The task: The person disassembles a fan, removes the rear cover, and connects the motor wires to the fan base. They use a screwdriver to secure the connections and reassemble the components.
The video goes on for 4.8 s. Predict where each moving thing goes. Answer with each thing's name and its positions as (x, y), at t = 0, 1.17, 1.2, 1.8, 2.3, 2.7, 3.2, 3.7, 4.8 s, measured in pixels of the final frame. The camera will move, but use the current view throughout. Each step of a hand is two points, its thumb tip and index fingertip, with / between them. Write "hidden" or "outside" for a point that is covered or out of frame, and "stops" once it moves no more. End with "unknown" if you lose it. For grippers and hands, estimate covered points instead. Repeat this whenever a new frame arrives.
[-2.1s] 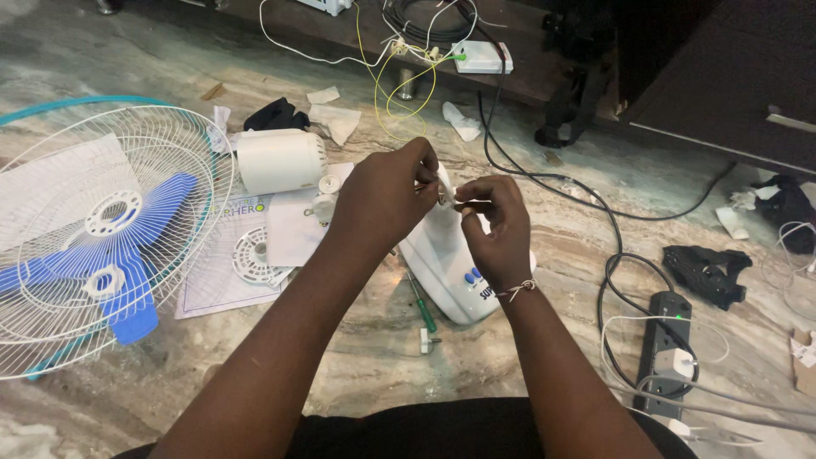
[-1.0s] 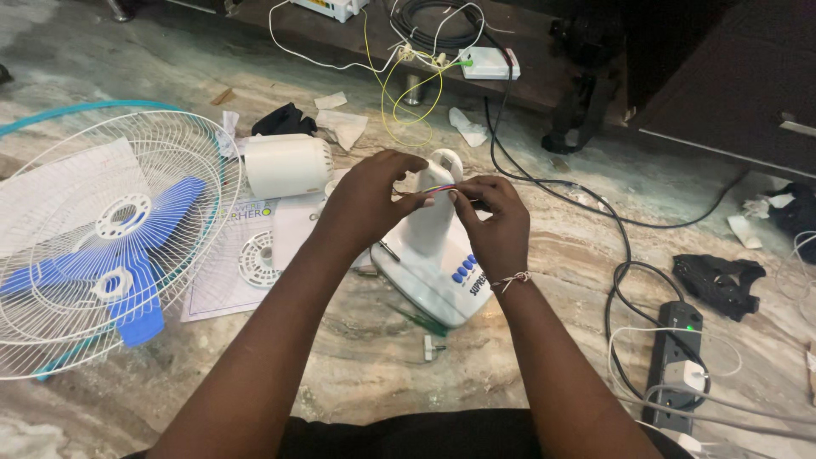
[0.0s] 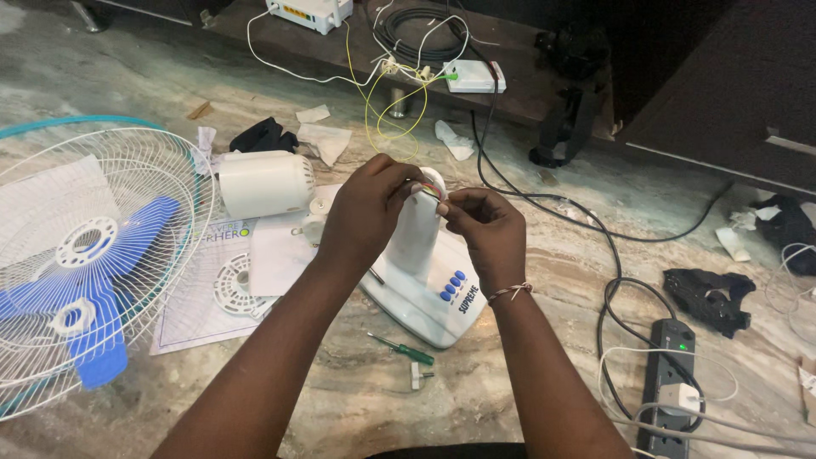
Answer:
fan motor with white neck bracket: (315, 223) (325, 233) (326, 231) (326, 231) (324, 228) (304, 195) (314, 132) (334, 161) (323, 151)
multicolored wire bundle: (430, 193) (381, 191) (382, 191) (384, 192) (384, 193) (379, 171) (395, 129) (409, 144) (388, 156)
left hand: (411, 191)/(419, 173) (344, 257)/(289, 205) (346, 255)/(292, 205) (358, 240)/(285, 225) (355, 237)/(307, 224) (335, 209)/(284, 185) (355, 154)/(301, 109) (364, 194)/(319, 135) (359, 182)/(310, 120)
right hand: (444, 206)/(449, 196) (424, 194)/(431, 188) (424, 194)/(432, 188) (427, 196)/(432, 190) (428, 196)/(433, 193) (438, 190)/(441, 191) (436, 197)/(443, 179) (435, 200)/(439, 173) (434, 203)/(437, 196)

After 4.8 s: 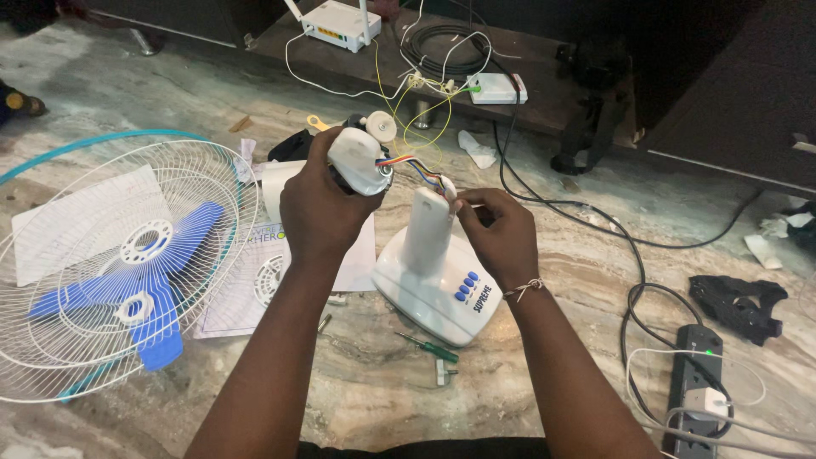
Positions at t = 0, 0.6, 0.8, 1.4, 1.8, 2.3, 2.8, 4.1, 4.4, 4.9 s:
white fan base with stand: (430, 265) (428, 267) (430, 268) (425, 267) (423, 267) (422, 262) (420, 260) (415, 264) stops
fan motor with white neck bracket: (358, 157) (366, 152) (374, 153) (383, 161) (384, 164) (385, 167) (389, 168) (381, 173) (384, 171) (379, 176)
multicolored wire bundle: (414, 163) (419, 160) (426, 162) (439, 163) (436, 169) (437, 171) (431, 173) (423, 179) (425, 174) (421, 179)
left hand: (388, 185)/(347, 131) (392, 184)/(357, 125) (399, 189)/(363, 123) (410, 193)/(374, 137) (410, 196)/(375, 136) (406, 198)/(375, 140) (409, 200)/(380, 137) (393, 200)/(374, 149) (396, 195)/(376, 143) (393, 203)/(376, 155)
right hand: (456, 206)/(459, 200) (449, 200)/(450, 186) (449, 208)/(453, 193) (451, 204)/(453, 189) (447, 206)/(452, 196) (444, 213)/(457, 194) (450, 191)/(450, 172) (430, 215)/(440, 188) (437, 202)/(438, 185) (428, 206)/(427, 193)

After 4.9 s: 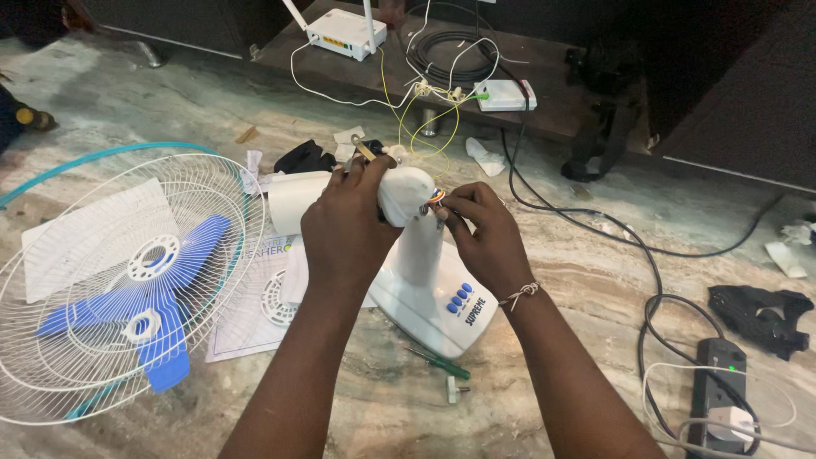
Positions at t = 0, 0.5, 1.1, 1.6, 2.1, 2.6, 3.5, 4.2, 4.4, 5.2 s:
white fan base with stand: (423, 278) (425, 275) (454, 269) (511, 260) (532, 256) (529, 255) (534, 250) (535, 253) (534, 257) (533, 264)
fan motor with white neck bracket: (389, 187) (385, 183) (350, 177) (346, 216) (341, 263) (338, 264) (329, 270) stops
multicolored wire bundle: (437, 196) (439, 199) (422, 217) (422, 217) (422, 217) (422, 217) (404, 295) (400, 287) (408, 284) (407, 288)
left hand: (404, 214)/(385, 165) (400, 206)/(392, 156) (363, 193)/(360, 152) (357, 230)/(361, 200) (352, 287)/(356, 247) (352, 282)/(362, 256) (424, 285)/(412, 274) (420, 280)/(417, 276) (424, 278)/(419, 276) (393, 293)/(381, 276)
right hand: (439, 216)/(438, 203) (439, 211)/(442, 191) (438, 251)/(458, 203) (464, 252)/(474, 197) (459, 275)/(440, 229) (465, 276)/(439, 237) (470, 276)/(445, 242) (470, 280)/(446, 246) stops

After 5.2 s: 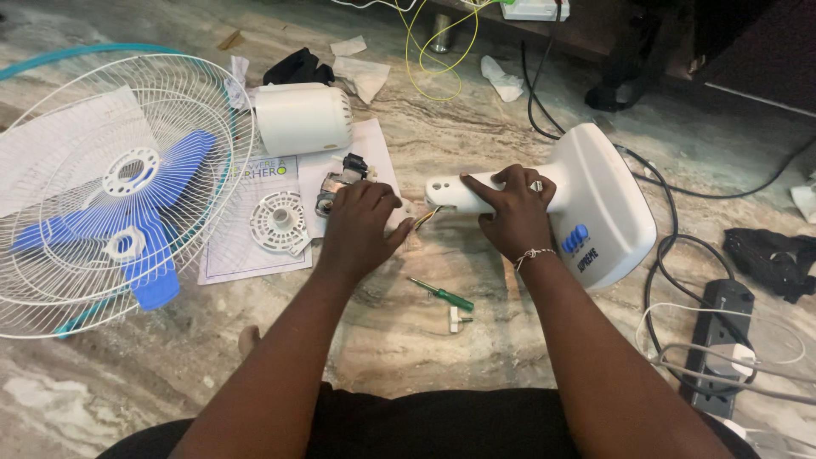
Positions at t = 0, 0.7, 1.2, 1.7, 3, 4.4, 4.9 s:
white fan base with stand: (561, 199) (564, 197) (562, 194) (566, 195) (572, 194) (464, 112) (446, 107)
multicolored wire bundle: (425, 219) (432, 212) (436, 213) (440, 208) (441, 207) (431, 216) (430, 218)
left hand: (409, 224)/(397, 206) (430, 219)/(426, 209) (436, 216)/(432, 213) (442, 211)/(439, 204) (443, 212)/(436, 210) (432, 183)/(445, 193) (425, 184)/(439, 194)
right hand: (486, 219)/(463, 182) (488, 219)/(465, 181) (487, 219)/(462, 182) (489, 215)/(468, 178) (491, 217)/(467, 179) (468, 235)/(467, 221) (463, 290)/(472, 286)

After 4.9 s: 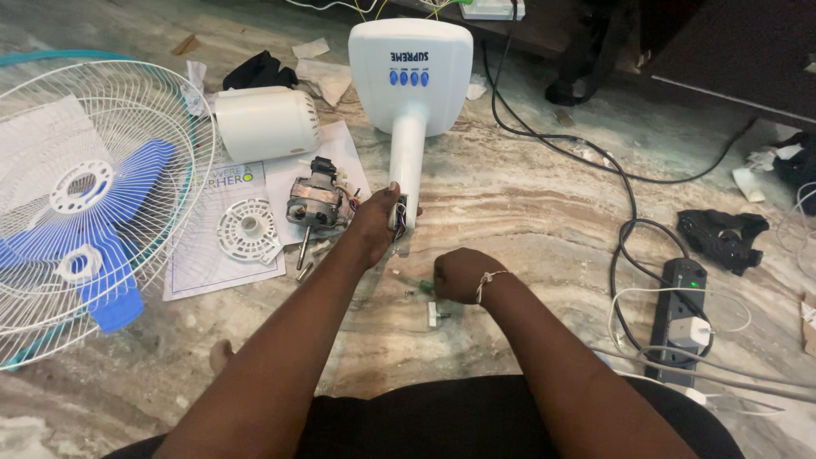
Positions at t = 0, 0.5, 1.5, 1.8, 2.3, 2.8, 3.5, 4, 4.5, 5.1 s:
white fan base with stand: (409, 107) (419, 107) (420, 103) (416, 100) (407, 100) (412, 102) (415, 100) (416, 98) (411, 96) (428, 102)
multicolored wire bundle: (399, 218) (402, 218) (413, 207) (409, 204) (402, 203) stops
green screwdriver: (425, 286) (429, 229) (423, 205) (418, 204) (417, 204) (416, 204) (415, 199) (416, 197) (413, 195) (449, 194)
left hand: (392, 184)/(408, 194) (398, 187)/(408, 189) (410, 182)/(407, 191) (406, 174)/(407, 190) (393, 176)/(403, 186) (394, 178)/(404, 191) (400, 183)/(400, 186) (397, 177)/(407, 194) (395, 177)/(408, 192) (404, 185)/(403, 191)
right hand: (436, 289)/(445, 284) (439, 234)/(454, 234) (422, 218)/(442, 219) (418, 218)/(436, 221) (416, 217)/(436, 215) (416, 218)/(432, 211) (415, 213)/(433, 209) (417, 209)/(434, 205) (414, 208)/(430, 203) (450, 202)/(473, 199)

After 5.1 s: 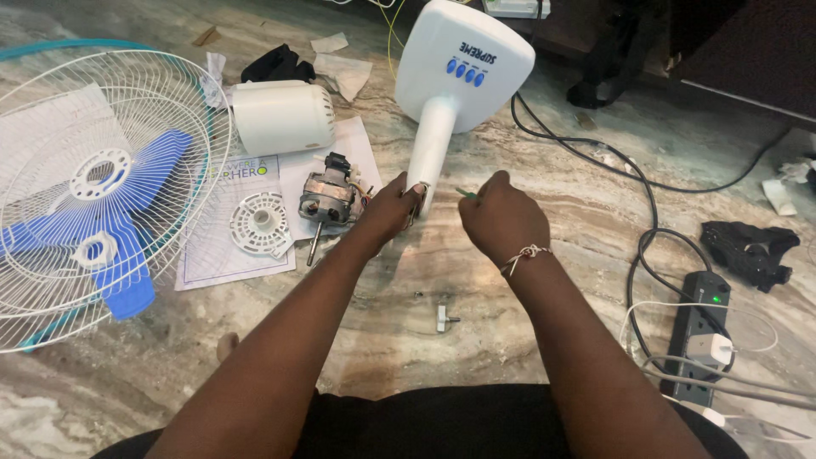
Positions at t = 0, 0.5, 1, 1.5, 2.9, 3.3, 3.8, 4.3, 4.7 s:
white fan base with stand: (450, 102) (462, 110) (517, 145) (530, 152) (529, 171) (529, 179) (540, 180) (542, 183) (543, 188)
multicolored wire bundle: (417, 204) (428, 207) (435, 218) (427, 213) (414, 208) (412, 208) (420, 206) (419, 199) (404, 199)
green screwdriver: (469, 195) (449, 208) (451, 240) stops
left hand: (423, 185)/(421, 191) (430, 201)/(426, 196) (433, 229)/(418, 194) (411, 222)/(408, 219) (419, 206)/(415, 208) (420, 204)/(415, 207) (420, 209)/(419, 204) (413, 203)/(407, 198) (413, 192)/(392, 192)
right hand: (470, 204)/(493, 202) (450, 196)/(459, 185) (460, 173)/(456, 184) (465, 172)/(465, 185) (456, 176)/(457, 184) (455, 176)/(455, 184) (465, 175)/(466, 182) stops

